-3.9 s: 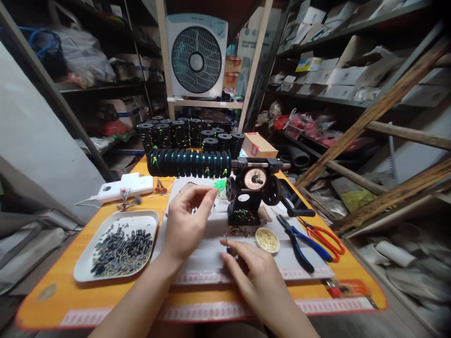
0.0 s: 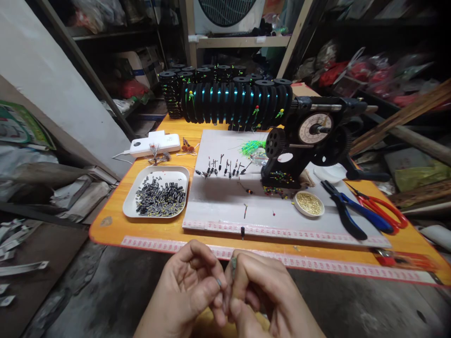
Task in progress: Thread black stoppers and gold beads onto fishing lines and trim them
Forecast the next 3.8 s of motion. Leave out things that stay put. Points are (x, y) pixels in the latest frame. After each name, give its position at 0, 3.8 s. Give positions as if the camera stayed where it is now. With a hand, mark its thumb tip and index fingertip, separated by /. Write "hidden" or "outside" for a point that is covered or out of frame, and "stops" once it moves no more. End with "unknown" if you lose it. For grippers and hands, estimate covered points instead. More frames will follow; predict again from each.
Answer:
right hand: (238, 305)/(244, 317) (319, 220)/(314, 225)

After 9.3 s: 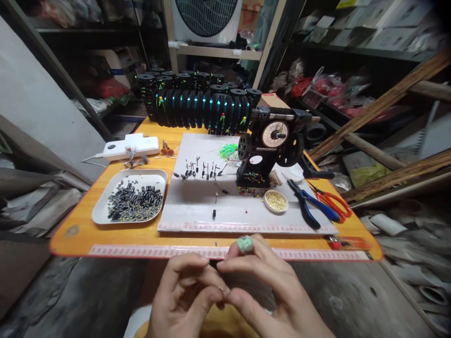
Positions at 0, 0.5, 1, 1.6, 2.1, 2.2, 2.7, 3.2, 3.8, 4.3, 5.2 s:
fishing line with black stopper: (214, 214) (217, 216) (216, 224) (230, 231) (229, 233) (219, 233) (229, 227) (235, 227) (237, 235) (224, 242) (211, 215)
small gold bead: (225, 291) hidden hidden (224, 274) (226, 281) (227, 283) hidden hidden hidden hidden hidden
left hand: (215, 283)/(204, 266) (231, 302)/(234, 297) (215, 269)/(226, 275) (231, 274)/(217, 267) (227, 282)/(218, 263) (225, 289)/(229, 268) (225, 270)/(240, 293) (215, 256)/(220, 252) (250, 268)/(268, 258) (232, 265)/(242, 278) (215, 239)/(225, 246)
right hand: (233, 288)/(224, 276) (241, 296)/(236, 309) (258, 308)/(254, 324) (236, 271)/(242, 276) (233, 271)/(242, 278) (232, 272)/(241, 279) (235, 262)/(237, 266) (249, 267)/(246, 269) (269, 265)/(272, 263) (269, 277)/(279, 287) (266, 255)/(268, 263)

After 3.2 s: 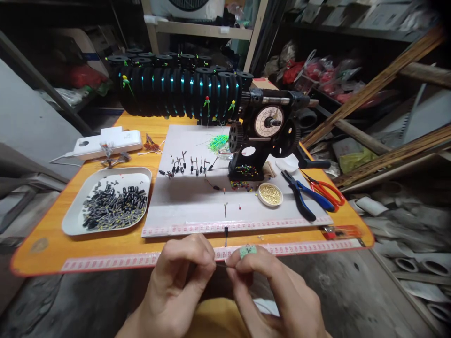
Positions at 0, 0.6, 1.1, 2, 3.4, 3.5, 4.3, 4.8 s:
fishing line with black stopper: (226, 230) (228, 240) (213, 252) (199, 218) (212, 228) (211, 226) (214, 233) (207, 228)
left hand: (205, 264)/(207, 265) (244, 279)/(263, 266) (224, 277)/(234, 294) (204, 245)/(215, 254) (222, 252)/(222, 273) (218, 249)/(222, 264) (212, 246)/(209, 254) (212, 248)/(215, 254)
right hand: (243, 272)/(239, 279) (264, 271)/(269, 272) (265, 290)/(279, 312) (261, 259)/(264, 273) (237, 290)/(232, 298) (239, 266)/(231, 277) (229, 246)/(218, 246) (231, 247)/(220, 248)

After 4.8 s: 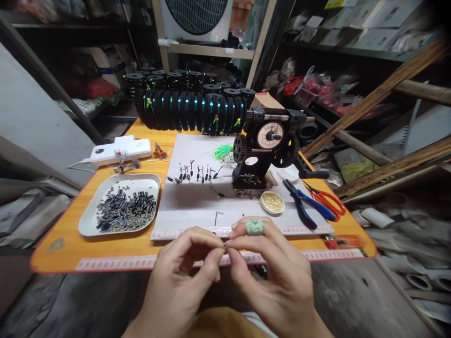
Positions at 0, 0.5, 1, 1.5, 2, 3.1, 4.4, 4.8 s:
fishing line with black stopper: (215, 231) (209, 235) (215, 241) (217, 240) (225, 242) (223, 232) (223, 213) (222, 213)
small gold bead: hidden hidden (227, 270) (227, 268) (235, 263) (238, 255) hidden hidden
left hand: (220, 250)/(223, 256) (217, 263)/(228, 266) (219, 266)/(223, 275) (222, 262)/(223, 272) (230, 261)/(231, 265) (226, 253)/(232, 256) (212, 227)/(216, 233) (208, 229)/(212, 233)
right hand: (237, 249)/(227, 249) (243, 262)/(234, 267) (234, 266)/(229, 276) (236, 269)/(233, 270) (249, 263)/(237, 262) (249, 255)/(243, 261) (240, 231)/(233, 235) (238, 236)/(231, 236)

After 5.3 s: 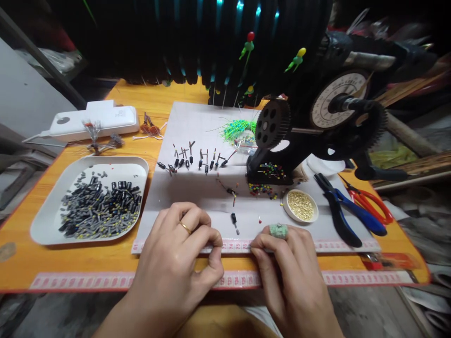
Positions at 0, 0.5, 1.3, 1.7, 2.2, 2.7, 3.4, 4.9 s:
fishing line with black stopper: (233, 218) (240, 219) (240, 220) (240, 219) (241, 220) (244, 222) (266, 303) (255, 263)
left hand: (210, 241)/(216, 249) (210, 242)/(217, 250) (211, 239)/(215, 250) (211, 239)/(215, 250) (209, 240)/(214, 250) (211, 249)/(219, 259) outside outside
right hand: (262, 248)/(254, 250) (266, 252)/(260, 250) (264, 253)/(261, 252) (264, 252)/(260, 249) (264, 254)/(260, 250) (267, 260)/(263, 260) outside outside

